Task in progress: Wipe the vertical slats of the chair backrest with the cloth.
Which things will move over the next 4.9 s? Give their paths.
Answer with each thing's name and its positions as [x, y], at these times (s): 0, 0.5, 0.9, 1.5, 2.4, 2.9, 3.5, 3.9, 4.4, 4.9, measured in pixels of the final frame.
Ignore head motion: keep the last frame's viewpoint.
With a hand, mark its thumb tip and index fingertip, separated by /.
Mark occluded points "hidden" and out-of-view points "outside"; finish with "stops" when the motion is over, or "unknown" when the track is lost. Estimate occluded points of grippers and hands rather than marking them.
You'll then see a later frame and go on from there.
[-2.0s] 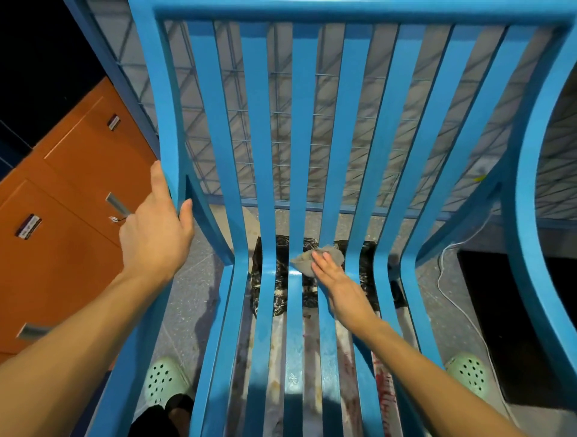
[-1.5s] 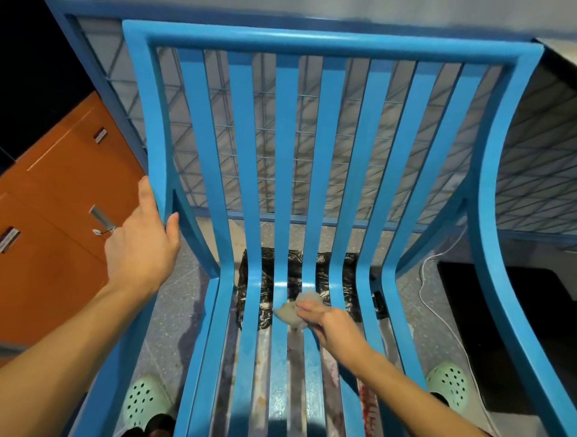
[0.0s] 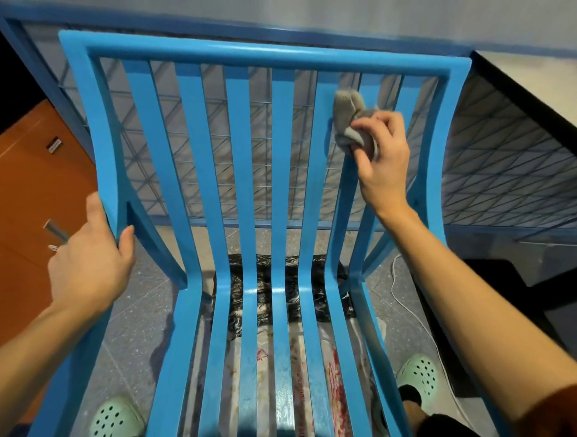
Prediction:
gray cleaning cloth: [352, 123] [324, 252] [319, 292] [308, 107] [293, 242] [294, 299] [355, 310] [352, 273] [375, 128] [373, 157]
left hand: [131, 223]/[104, 195] [132, 220]/[109, 199] [133, 227]/[120, 197] [129, 223]/[101, 201] [128, 224]/[102, 204] [128, 223]/[100, 204] [283, 321]/[277, 287] [301, 348]/[295, 322] [303, 344]/[292, 317] [294, 324]/[294, 303]
right hand: [360, 146]/[357, 128] [330, 263]/[327, 256] [327, 303]/[321, 300] [318, 120]/[315, 108] [305, 253]/[301, 245] [313, 307]/[306, 303] [367, 322]/[362, 311] [353, 275]/[356, 270] [386, 133]/[384, 122] [391, 166]/[383, 162]

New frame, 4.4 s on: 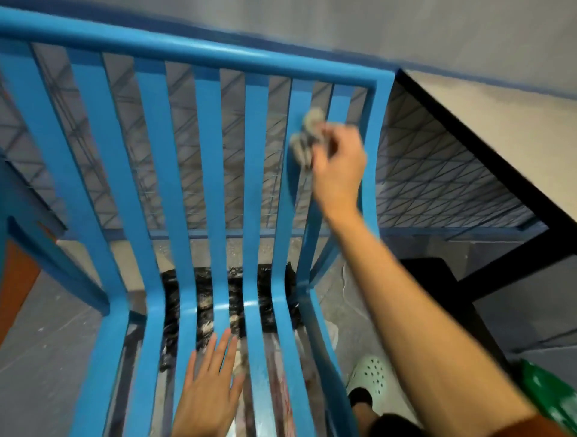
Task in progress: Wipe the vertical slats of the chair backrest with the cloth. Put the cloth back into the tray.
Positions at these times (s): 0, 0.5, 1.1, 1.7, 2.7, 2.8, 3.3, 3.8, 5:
gray cleaning cloth: [308, 138] [308, 167] [327, 116] [278, 247] outside outside outside outside outside
left hand: [245, 370]/[234, 339] [233, 349]/[235, 324] [251, 287]/[258, 260] [238, 286]/[240, 272] outside outside unknown
right hand: [319, 143]/[316, 131] [325, 176]/[318, 172] [336, 119]/[332, 115] [290, 253]/[288, 242] outside outside outside [317, 434]/[305, 403] outside

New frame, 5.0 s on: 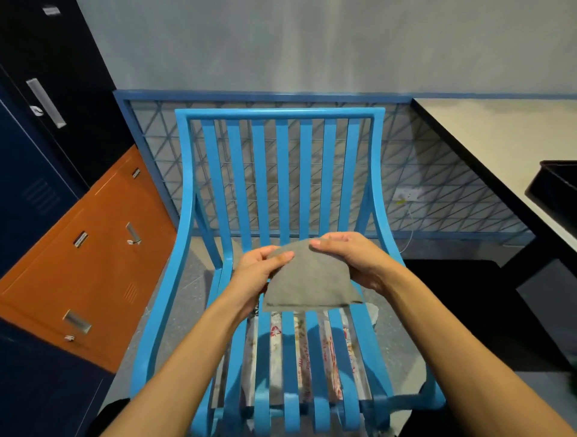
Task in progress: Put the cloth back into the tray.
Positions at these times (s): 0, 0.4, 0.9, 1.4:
gray cleaning cloth: [308, 278] [310, 227] outside outside
left hand: [293, 253]/[295, 254] [302, 217]/[299, 219] [553, 177]/[530, 171] outside
right hand: [309, 247]/[310, 253] [322, 215]/[315, 213] outside outside

